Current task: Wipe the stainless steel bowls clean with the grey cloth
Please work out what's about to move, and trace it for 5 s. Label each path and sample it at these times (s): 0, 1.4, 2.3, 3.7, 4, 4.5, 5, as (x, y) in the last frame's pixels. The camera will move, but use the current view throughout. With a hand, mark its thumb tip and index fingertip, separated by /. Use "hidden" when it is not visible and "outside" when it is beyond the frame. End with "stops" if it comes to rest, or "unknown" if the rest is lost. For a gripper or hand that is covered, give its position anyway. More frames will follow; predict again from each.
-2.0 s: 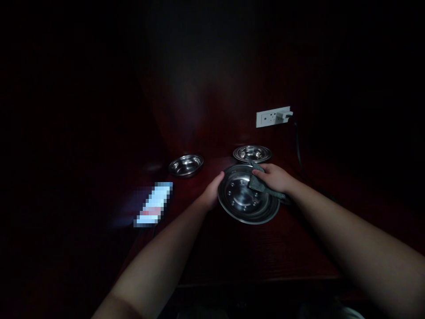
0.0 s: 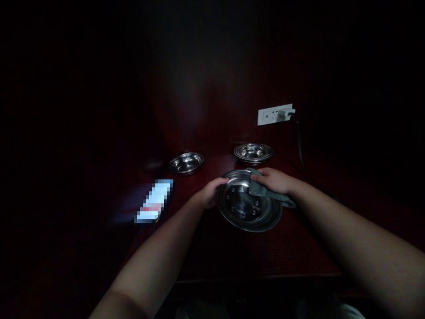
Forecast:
large stainless steel bowl: (249, 200) (250, 200) (240, 175) (248, 192) stops
grey cloth: (266, 190) (265, 189) (264, 178) (262, 183) stops
left hand: (228, 179)/(236, 185) (229, 177)/(239, 185) (227, 173)/(227, 165) (229, 175)/(239, 177) stops
right hand: (250, 177)/(248, 184) (250, 177)/(248, 182) (257, 161)/(256, 168) (253, 170)/(252, 176) (253, 170)/(252, 175) (258, 167)/(255, 174) (257, 166)/(255, 174)

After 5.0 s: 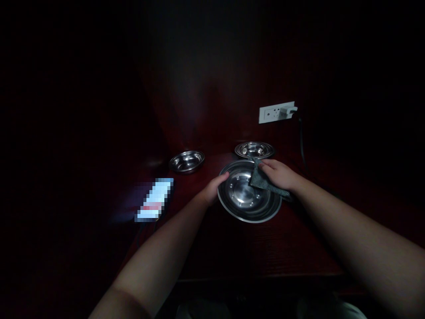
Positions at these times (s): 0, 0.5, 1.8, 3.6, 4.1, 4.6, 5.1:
large stainless steel bowl: (250, 191) (250, 190) (247, 189) (246, 191) (247, 194) (248, 200) (248, 193)
right hand: (258, 164)/(255, 172) (260, 167)/(259, 162) (262, 174)/(261, 172) (254, 170)/(253, 172) (251, 169)/(251, 176) (249, 173)/(248, 176) (252, 168)/(252, 172)

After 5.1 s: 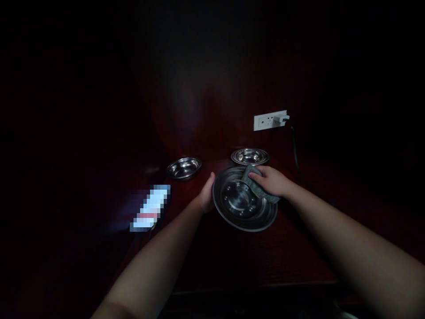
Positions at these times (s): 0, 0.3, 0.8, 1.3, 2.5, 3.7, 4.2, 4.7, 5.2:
large stainless steel bowl: (245, 199) (243, 178) (239, 178) (241, 183) (240, 176) (238, 177) (241, 180) (243, 184) (241, 181)
grey cloth: (256, 184) (262, 175) (260, 178) (260, 179) (260, 174) stops
left hand: (214, 173)/(235, 179) (214, 173)/(222, 164) (226, 182)/(221, 165) (226, 185)/(226, 167) (226, 179)/(221, 165) (225, 176)/(223, 164) (225, 178)/(223, 165) (228, 179)/(228, 168) (218, 175)/(221, 164)
right hand: (249, 174)/(249, 178) (258, 164)/(257, 168) (255, 165)/(254, 171) (255, 166)/(254, 172) (257, 162)/(255, 167) (255, 163)/(254, 169) (257, 162)/(255, 168) (256, 163)/(254, 168) (254, 165)/(254, 165)

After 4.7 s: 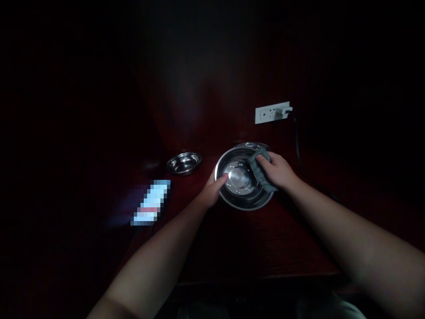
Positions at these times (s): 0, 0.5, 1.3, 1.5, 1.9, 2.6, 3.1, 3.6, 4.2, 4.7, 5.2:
left hand: (228, 173)/(228, 163) (218, 169)/(221, 158) (226, 176)/(224, 161) (227, 176)/(226, 162) (228, 173)/(225, 161) (229, 180)/(227, 161) (228, 181)/(228, 165) (228, 183)/(230, 167) (226, 174)/(223, 160) (232, 175)/(224, 158) (230, 175)/(224, 159)

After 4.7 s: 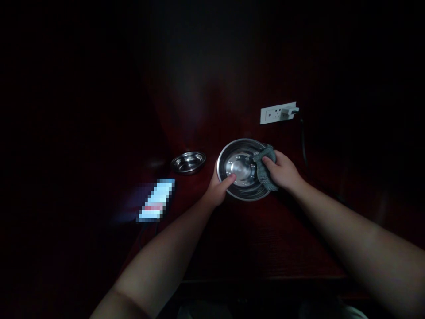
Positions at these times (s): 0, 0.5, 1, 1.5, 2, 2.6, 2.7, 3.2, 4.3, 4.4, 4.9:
large stainless steel bowl: (245, 170) (245, 171) (248, 178) (250, 185) (246, 171) (246, 173) (247, 174) (250, 181) (254, 195) stops
left hand: (235, 174)/(227, 158) (234, 174)/(228, 158) (231, 171)/(232, 160) (231, 173)/(234, 166) (221, 170)/(225, 159) (232, 174)/(230, 161) (232, 174)/(230, 161) (229, 177)/(233, 165) (232, 181)/(242, 172) stops
right hand: (263, 158)/(261, 158) (263, 158)/(262, 158) (261, 160)/(263, 162) (259, 163)/(264, 166) (263, 157)/(264, 158) (263, 157)/(262, 158) (263, 157)/(262, 158) (261, 159)/(262, 162) (254, 166)/(259, 169) stops

